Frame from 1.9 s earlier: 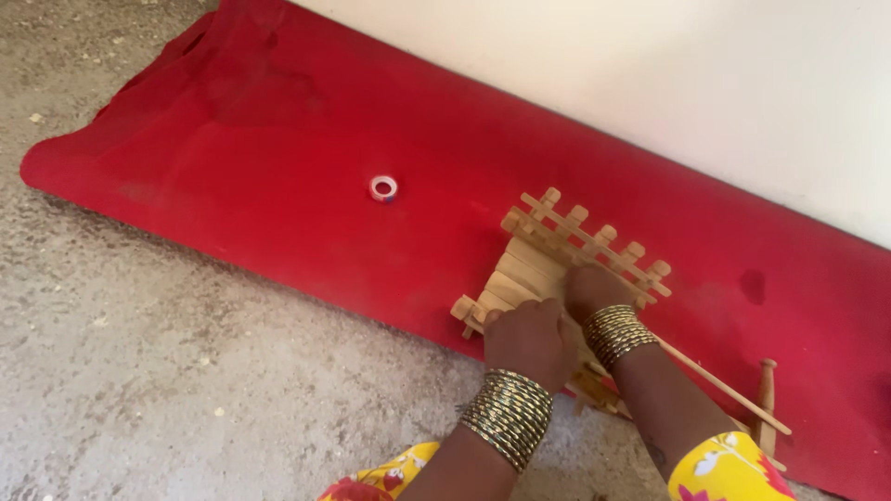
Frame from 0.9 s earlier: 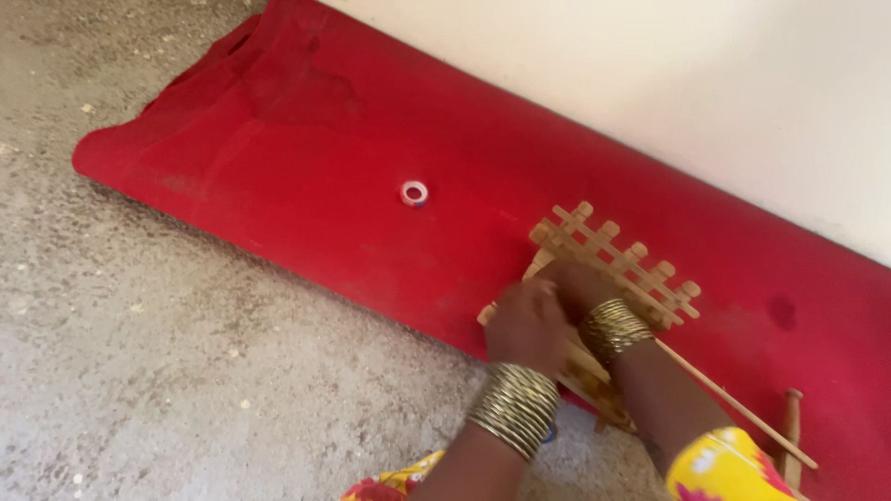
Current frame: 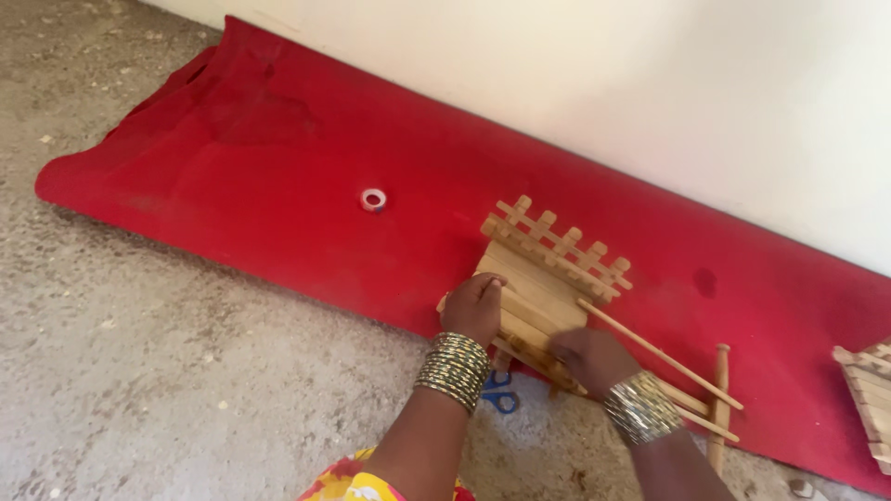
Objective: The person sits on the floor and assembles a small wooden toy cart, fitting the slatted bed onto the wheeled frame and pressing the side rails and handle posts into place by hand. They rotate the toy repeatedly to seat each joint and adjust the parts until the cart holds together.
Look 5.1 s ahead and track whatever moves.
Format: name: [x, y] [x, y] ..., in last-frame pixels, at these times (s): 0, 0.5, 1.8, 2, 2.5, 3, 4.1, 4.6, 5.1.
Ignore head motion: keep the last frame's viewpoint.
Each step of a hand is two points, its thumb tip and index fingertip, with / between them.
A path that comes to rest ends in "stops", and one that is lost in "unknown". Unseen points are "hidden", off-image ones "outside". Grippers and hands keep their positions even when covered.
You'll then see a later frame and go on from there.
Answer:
wooden toy cart with slatted rails and long handle: [536, 295] [519, 296] [506, 293] stops
left hand: [495, 281]/[501, 281] [486, 334]/[482, 323] [512, 353]/[499, 344] [494, 332]/[483, 317] [492, 362]/[491, 342] [465, 341]/[456, 321] [438, 298]/[435, 286] [442, 314]/[442, 315] [432, 302]/[441, 290]
right hand: [559, 350]/[551, 349] [539, 359]/[530, 346] [533, 355]/[528, 348] [530, 355]/[525, 347] [526, 354]/[522, 348] [526, 354]/[522, 347] [529, 356]/[523, 349] [529, 363]/[523, 355] [526, 363]/[519, 354]

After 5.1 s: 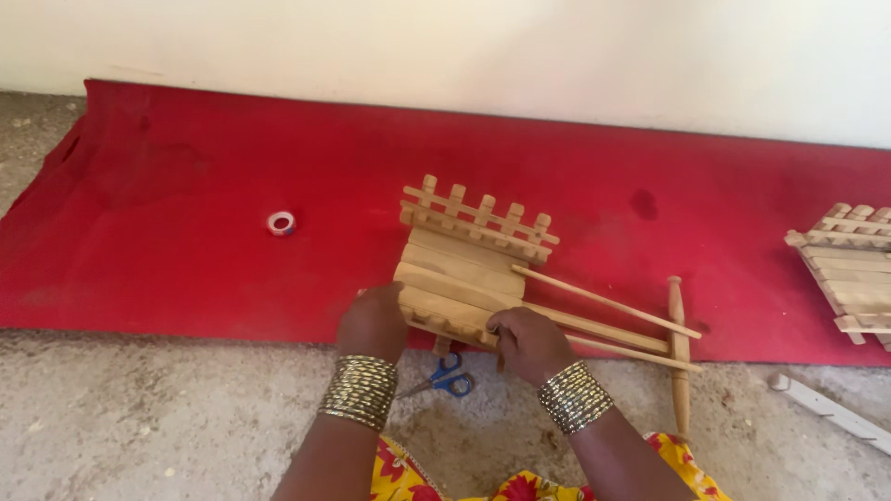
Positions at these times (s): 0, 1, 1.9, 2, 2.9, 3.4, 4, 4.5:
wooden toy cart with slatted rails and long handle: [465, 270] [470, 271] [498, 300] [496, 296] [505, 279] [503, 276] [508, 276] [511, 276]
left hand: [394, 299]/[401, 285] [382, 270]/[388, 279] [452, 325]/[435, 295] [451, 317]/[428, 287] [440, 279]/[426, 268] [435, 275]/[421, 264] [442, 277]/[427, 264] [445, 277]/[430, 264]
right hand: [503, 332]/[495, 325] [465, 335]/[476, 318] [517, 226]/[512, 216] [537, 232]/[528, 219] [555, 291]/[541, 255] [549, 298]/[540, 276] [579, 286]/[567, 250] [580, 278]/[572, 252]

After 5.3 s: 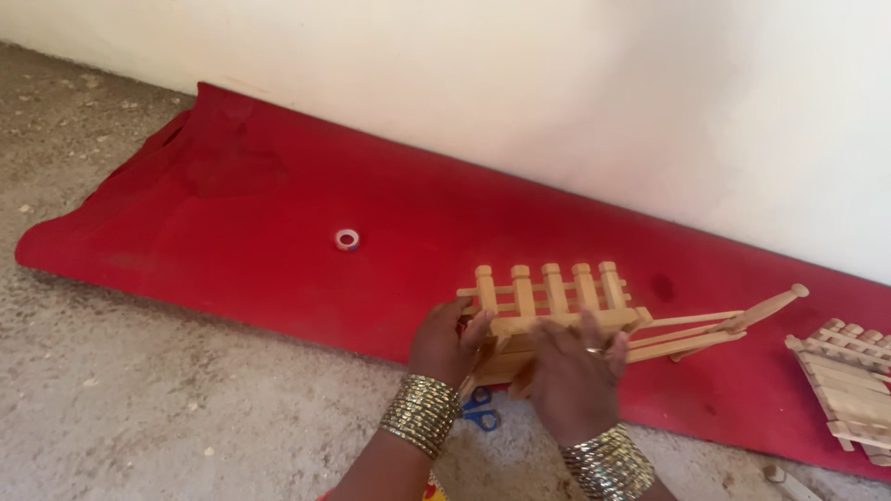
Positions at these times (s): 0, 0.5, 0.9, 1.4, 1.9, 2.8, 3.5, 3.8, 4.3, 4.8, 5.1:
right hand: [539, 366]/[536, 324] [549, 362]/[540, 316] [536, 361]/[522, 324] [547, 359]/[530, 320] [539, 339]/[531, 327] [507, 359]/[515, 352] [502, 348]/[511, 341] [498, 359]/[502, 356] [501, 348]/[506, 342] [511, 342]/[517, 337] [493, 377]/[497, 368]

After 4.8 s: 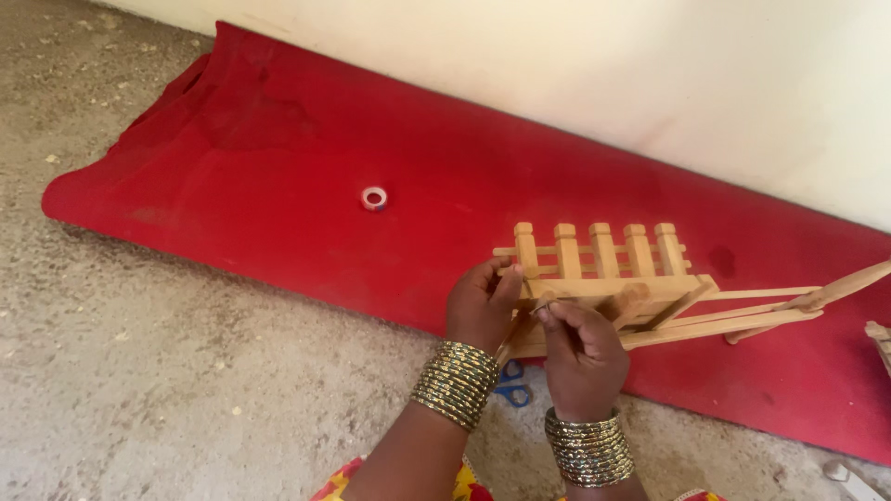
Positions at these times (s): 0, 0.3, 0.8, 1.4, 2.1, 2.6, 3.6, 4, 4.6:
right hand: [546, 315]/[553, 310] [523, 347]/[528, 338] [533, 326]/[538, 324] [527, 329]/[530, 325] [524, 345]/[529, 337] [532, 330]/[536, 324] [573, 307]/[574, 305] [567, 310]/[565, 311] [544, 330]/[544, 328]

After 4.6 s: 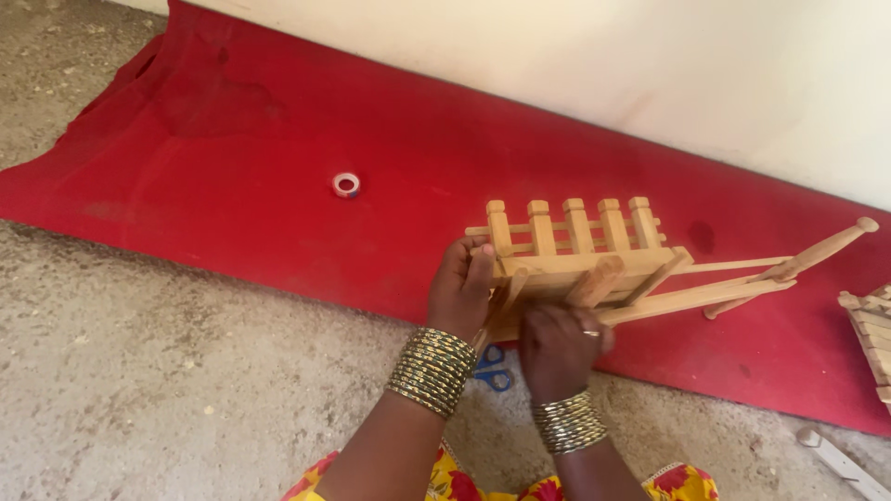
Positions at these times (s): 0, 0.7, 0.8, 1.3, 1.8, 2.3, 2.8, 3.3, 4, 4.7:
wooden toy cart with slatted rails and long handle: [572, 266] [573, 266] [572, 265] [571, 265] [570, 264] [571, 264] [559, 264] [549, 265] [546, 267] [533, 277]
left hand: [486, 249]/[494, 245] [490, 248]/[496, 241] [505, 256]/[496, 242] [512, 262]/[488, 238] [513, 260]/[489, 236] [511, 262]/[489, 237] [501, 257]/[477, 233] [488, 259]/[482, 254] [480, 268]/[480, 269] [444, 275]/[448, 263]
right hand: [527, 313]/[527, 311] [529, 320]/[529, 316] [544, 316]/[544, 312] [531, 325]/[531, 318] [529, 329]/[525, 322] [524, 336]/[519, 329] [510, 355]/[501, 340] [484, 378]/[480, 366] [627, 325]/[617, 309] [564, 347]/[553, 320]

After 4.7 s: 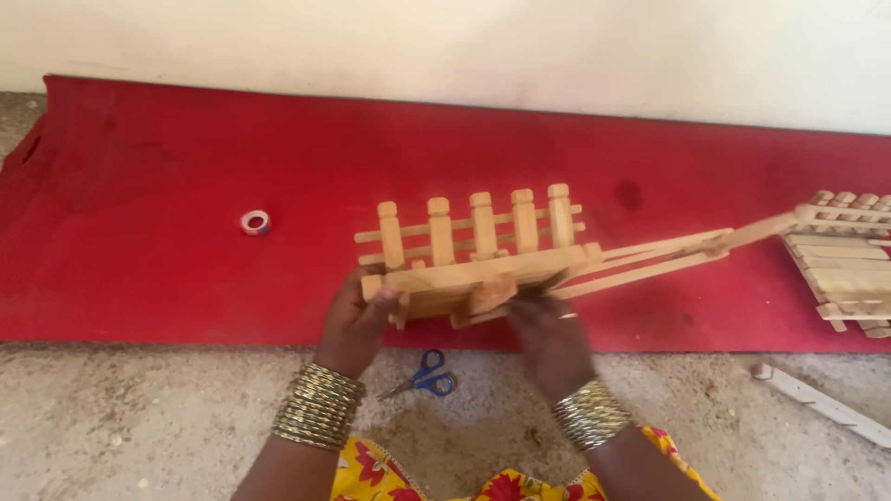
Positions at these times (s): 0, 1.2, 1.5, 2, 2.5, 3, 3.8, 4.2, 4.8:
wooden toy cart with slatted rails and long handle: [480, 269] [467, 259] [464, 261] [464, 260] [463, 262] [461, 261] [465, 260] [473, 259] [474, 258]
left hand: [388, 287]/[394, 274] [377, 271]/[384, 261] [373, 274]/[378, 262] [374, 273]/[378, 263] [372, 277]/[376, 266] [369, 275]/[374, 264] [373, 271]/[378, 261] [379, 274]/[384, 262] [381, 272]/[386, 262]
right hand: [527, 331]/[511, 307] [588, 285]/[580, 274] [579, 290]/[569, 279] [579, 291]/[573, 271] [633, 286]/[630, 259] [541, 302]/[537, 291] [556, 297]/[545, 287] [650, 270]/[641, 263] [620, 263]/[622, 254]

